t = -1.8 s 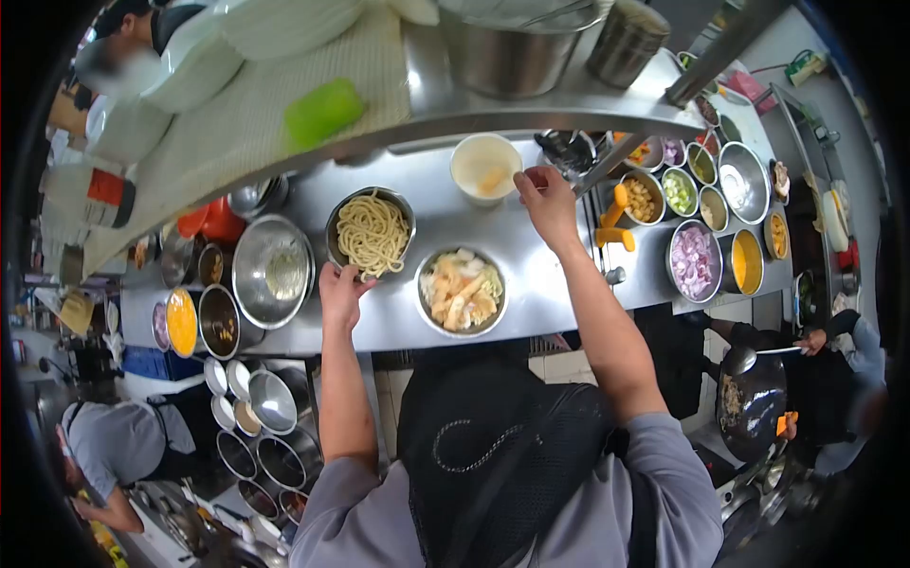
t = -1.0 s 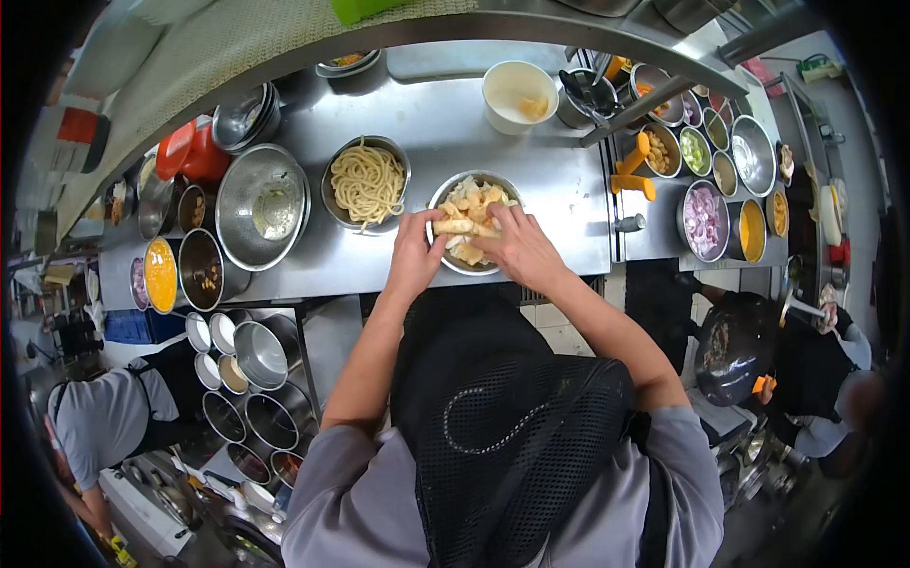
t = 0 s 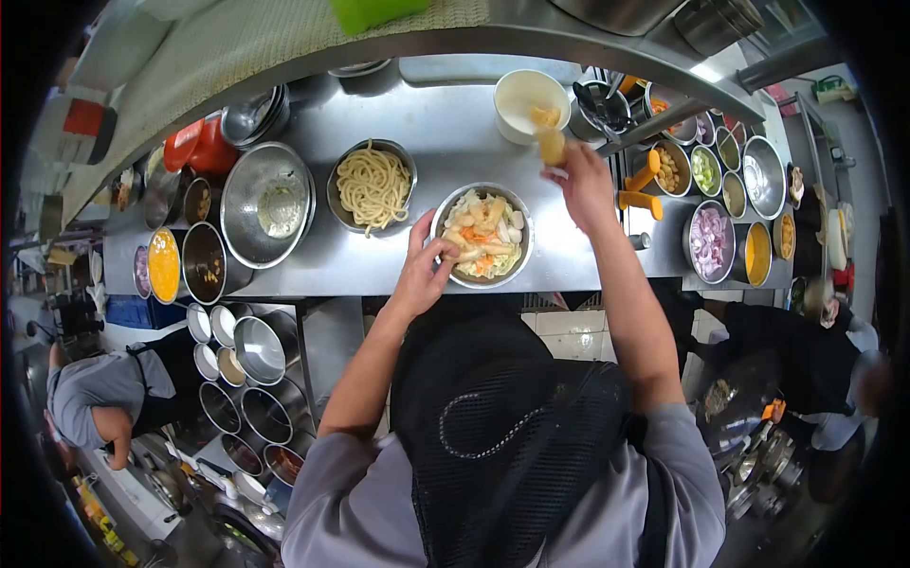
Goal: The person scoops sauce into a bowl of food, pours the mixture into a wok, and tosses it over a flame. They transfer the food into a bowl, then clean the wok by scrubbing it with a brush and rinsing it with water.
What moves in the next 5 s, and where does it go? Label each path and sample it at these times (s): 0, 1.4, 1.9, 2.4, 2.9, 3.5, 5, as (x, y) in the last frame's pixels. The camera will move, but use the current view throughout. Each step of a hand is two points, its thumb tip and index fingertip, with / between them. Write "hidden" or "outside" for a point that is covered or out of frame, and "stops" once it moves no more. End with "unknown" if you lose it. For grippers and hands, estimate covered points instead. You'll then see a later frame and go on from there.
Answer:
long steel ladle with wooden grip: hidden hidden hidden (373, 551) (369, 543) outside outside
left hand: (452, 257)/(454, 249) (467, 241)/(474, 230) (512, 437)/(520, 435) (495, 546)/(498, 543) outside outside outside
right hand: (568, 139)/(552, 138) (533, 424)/(540, 419) (489, 511)/(497, 508) (370, 549)/(366, 552) (385, 534)/(367, 536) (352, 565)/(344, 561) (352, 564)/(350, 557)

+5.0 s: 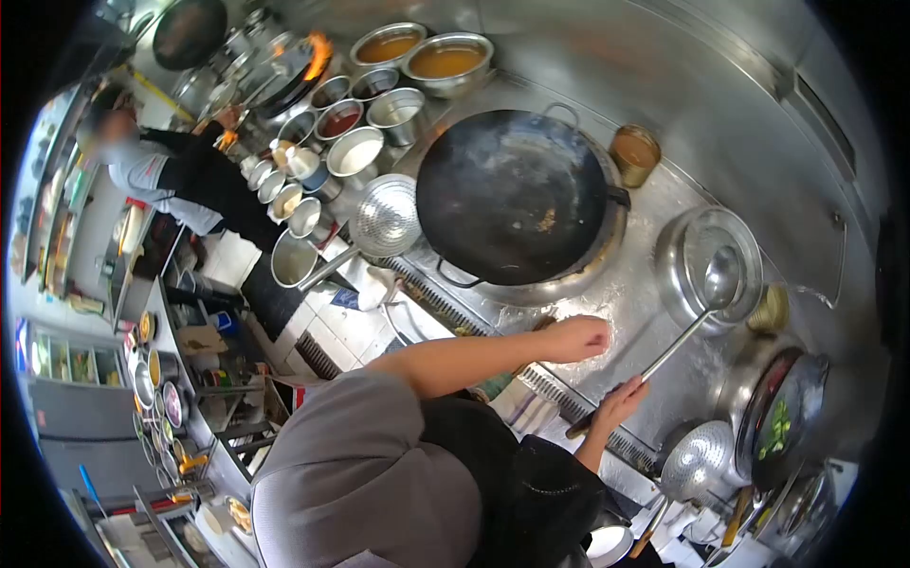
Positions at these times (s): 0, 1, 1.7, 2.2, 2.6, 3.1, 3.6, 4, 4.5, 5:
long steel ladle with wooden grip: (674, 345) (549, 354) hidden hidden hidden hidden hidden hidden hidden hidden
white paper tub: (219, 519) (219, 519) (219, 519) (219, 519) (219, 519) (219, 519) (219, 519) (219, 519) (219, 519) (205, 505)
left hand: (600, 346)/(597, 340) (312, 394)/(309, 393) (304, 371)/(329, 366) (213, 341)/(226, 330) (208, 346)/(217, 345) (204, 336)/(196, 326) (233, 351)/(212, 320) (253, 369)/(223, 331) (187, 441)/(185, 439) (216, 494)/(213, 496)
right hand: (635, 373)/(635, 372) (527, 392)/(537, 386) (301, 332)/(297, 321) (221, 338)/(224, 329) (214, 379)/(205, 362) (191, 366)/(202, 346) (204, 311)/(215, 312) (235, 314)/(247, 316) (324, 344)/(326, 340) (349, 362)/(351, 355)

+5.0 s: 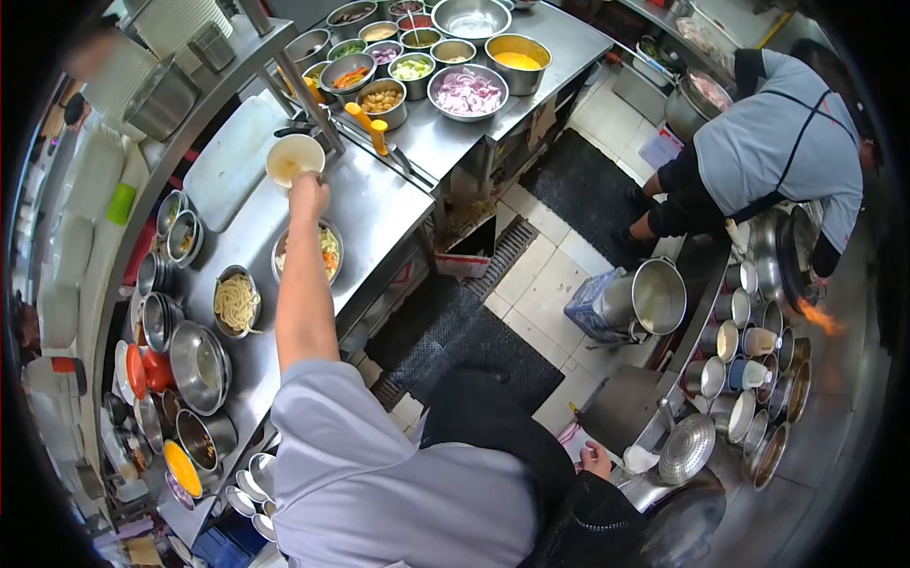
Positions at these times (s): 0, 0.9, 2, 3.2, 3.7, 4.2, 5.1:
black wok: (685, 523) (685, 523) (671, 540) (673, 531) stops
white folded cloth: (640, 459) (640, 459) (640, 459) (641, 458) (656, 479) (644, 502) (632, 498)
white paper tub: (296, 160) (455, 259) hidden hidden hidden hidden hidden
left hand: (325, 185)/(318, 174) (581, 316)/(594, 296) (627, 546)/(632, 540) (632, 467)/(649, 451) (670, 478)/(665, 479) (652, 506)/(647, 507) (645, 501)/(634, 505)
right hand: (583, 447)/(586, 440) (591, 486)/(594, 481) (542, 566)/outside (521, 551)/outside (514, 546)/outside (516, 547)/(512, 567) (521, 552)/(518, 567)

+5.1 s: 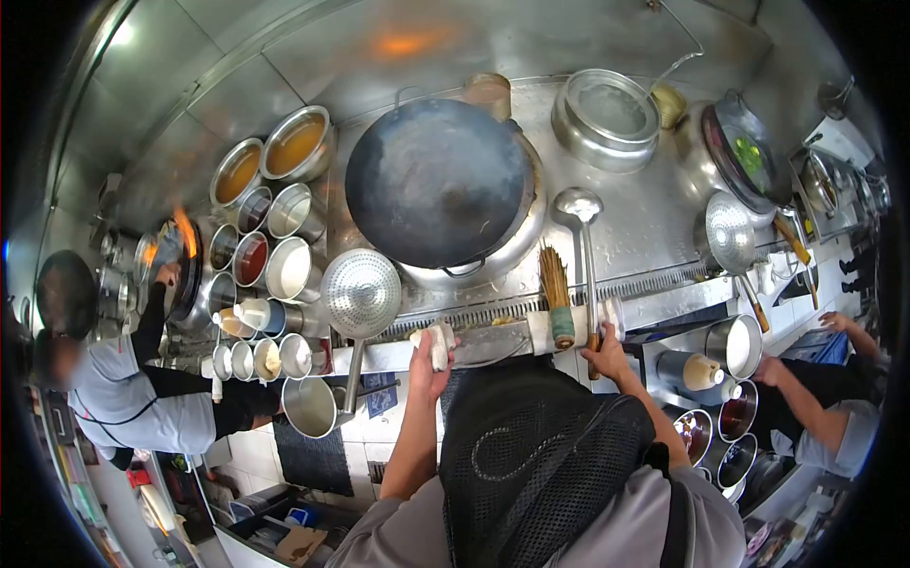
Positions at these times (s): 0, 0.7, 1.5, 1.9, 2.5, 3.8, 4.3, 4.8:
white folded cloth: (435, 344) (431, 342) (443, 343) (452, 339) (446, 347) (448, 344) (449, 341) (448, 329)
left hand: (424, 327)/(441, 322) (405, 329)/(434, 320) (412, 328)/(444, 323) (421, 324)/(452, 318) (414, 334)/(445, 325) (434, 329)/(453, 326) (439, 326)/(453, 324) (426, 318)/(444, 312)
right hand: (585, 349)/(605, 319) (584, 345)/(604, 319) (583, 341)/(606, 320) (585, 341)/(606, 319) (584, 342)/(605, 318) (584, 341)/(605, 318) (584, 340)/(606, 319) (602, 329)/(611, 323)

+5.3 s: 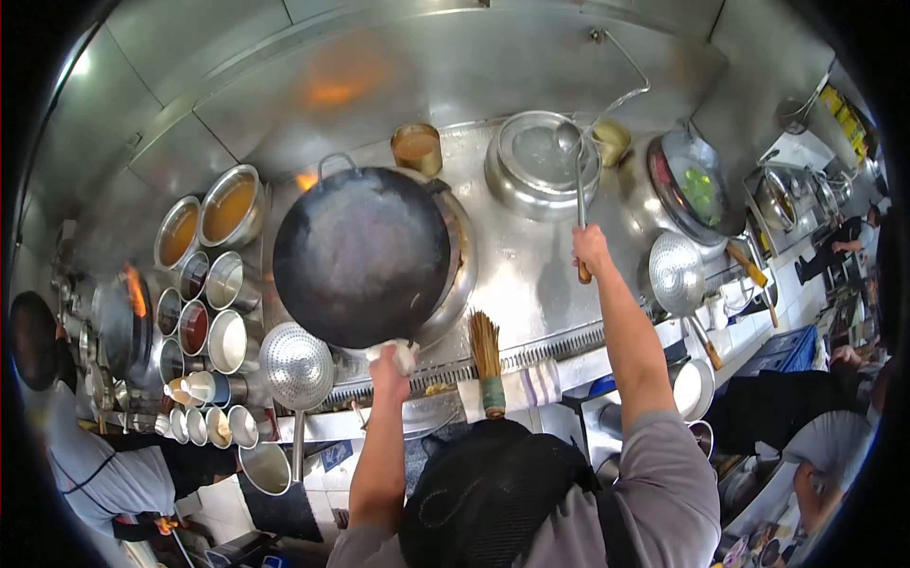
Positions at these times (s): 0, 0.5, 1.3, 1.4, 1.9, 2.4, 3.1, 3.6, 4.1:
black wok: (361, 257) (357, 277) (358, 274) (358, 272) (360, 271) (357, 275) (355, 275) (361, 273) (366, 274)
long steel ladle with wooden grip: (580, 196) (583, 252) (417, 313) (439, 266) (570, 197) (585, 243) (387, 333) (555, 212) (579, 201)
white folded cloth: (395, 355) (379, 367) (375, 367) (374, 368) (373, 370) (376, 368) (376, 365) (369, 366) (390, 365)
left hand: (390, 340)/(393, 336) (376, 352)/(381, 347) (374, 352)/(376, 346) (370, 353)/(375, 349) (367, 356)/(373, 353) (363, 350)/(371, 345) (368, 352)/(375, 348) (364, 350)/(371, 347) (391, 347)/(393, 344)
right hand: (574, 222)/(578, 230) (616, 274)/(593, 284) (453, 361)/(456, 344) (470, 325)/(476, 300) (570, 212)/(576, 219) (620, 257)/(601, 265) (412, 360)/(410, 363) (564, 265)/(571, 238) (591, 209)/(597, 218)

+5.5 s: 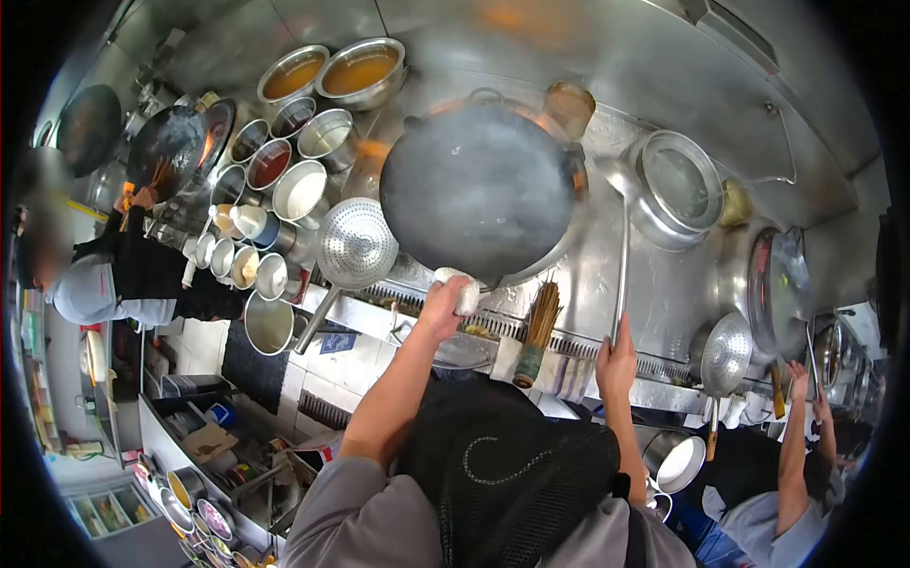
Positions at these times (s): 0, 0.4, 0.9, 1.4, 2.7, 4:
black wok: (476, 196) (472, 191) (459, 188) (466, 188) (467, 181) (473, 183)
long steel ladle with wooden grip: (623, 256) (612, 294) stops
bamboo wok brush: (536, 335) (536, 335) (607, 305) (567, 349) (447, 201) (425, 150)
right hand: (606, 336)/(624, 308) (565, 346)/(594, 329) (557, 345)/(601, 321) (549, 382)/(579, 358) (456, 221)/(470, 201) (406, 157)/(421, 155)

